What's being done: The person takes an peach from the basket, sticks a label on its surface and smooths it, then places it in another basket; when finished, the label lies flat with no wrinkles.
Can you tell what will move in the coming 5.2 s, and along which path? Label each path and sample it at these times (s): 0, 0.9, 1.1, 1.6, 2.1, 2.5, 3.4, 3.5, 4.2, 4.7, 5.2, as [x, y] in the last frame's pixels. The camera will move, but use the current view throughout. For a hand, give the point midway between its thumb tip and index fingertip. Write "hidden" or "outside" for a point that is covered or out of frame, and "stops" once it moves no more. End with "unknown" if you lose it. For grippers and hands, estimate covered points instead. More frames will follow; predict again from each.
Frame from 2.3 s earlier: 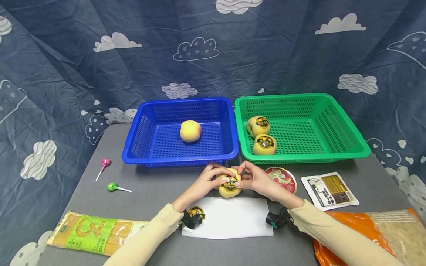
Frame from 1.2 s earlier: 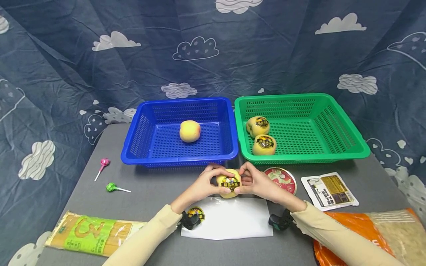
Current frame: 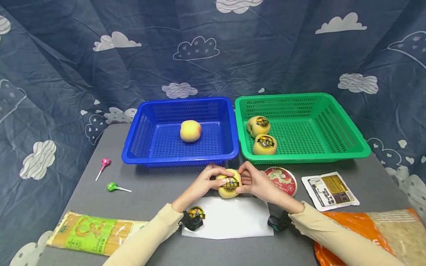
yellow peach: [229, 183] [259, 182] [274, 165] [293, 137] [295, 142] [291, 147] [287, 147] stops
black and yellow label: [230, 184] [259, 182] [272, 166] [295, 133] [297, 141] [293, 145] stops
left hand: [235, 177] [269, 182] [284, 166] [306, 134] [309, 142] [301, 143] [205, 137] [192, 147] [169, 153] stops
right hand: [242, 181] [311, 156] [313, 155] [312, 155] [311, 155] [312, 156] [300, 146] [290, 137] [213, 109] [195, 120] [194, 127]

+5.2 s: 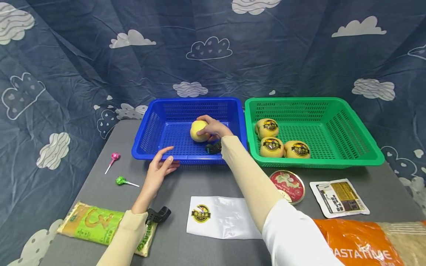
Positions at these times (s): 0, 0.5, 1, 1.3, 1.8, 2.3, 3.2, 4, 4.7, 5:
yellow peach: [200, 131] [201, 116] [224, 145] [235, 176] [237, 183] stops
black and yellow label: [201, 214] [201, 214] [201, 214] [201, 214] [201, 214] [201, 214] [203, 214] [235, 182] stops
left hand: [180, 152] [180, 152] [180, 152] [180, 153] [180, 152] [188, 160] [212, 214] [242, 181] [246, 181] [243, 178]
right hand: [204, 126] [206, 110] [230, 139] [240, 171] [241, 180] [249, 182] [259, 226] [258, 225] [253, 188] [248, 182]

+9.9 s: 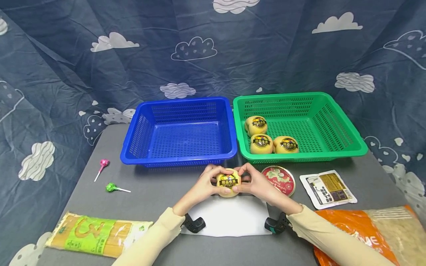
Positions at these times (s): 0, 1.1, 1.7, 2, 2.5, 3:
yellow peach: [228, 183] [230, 185] [267, 163] [279, 134] [287, 120] [281, 125]
black and yellow label: [229, 181] [230, 184] [265, 161] [279, 131] [289, 116] [284, 119]
left hand: [238, 181] [240, 184] [275, 161] [290, 131] [300, 116] [290, 120]
right hand: [241, 181] [265, 173] [316, 155] stops

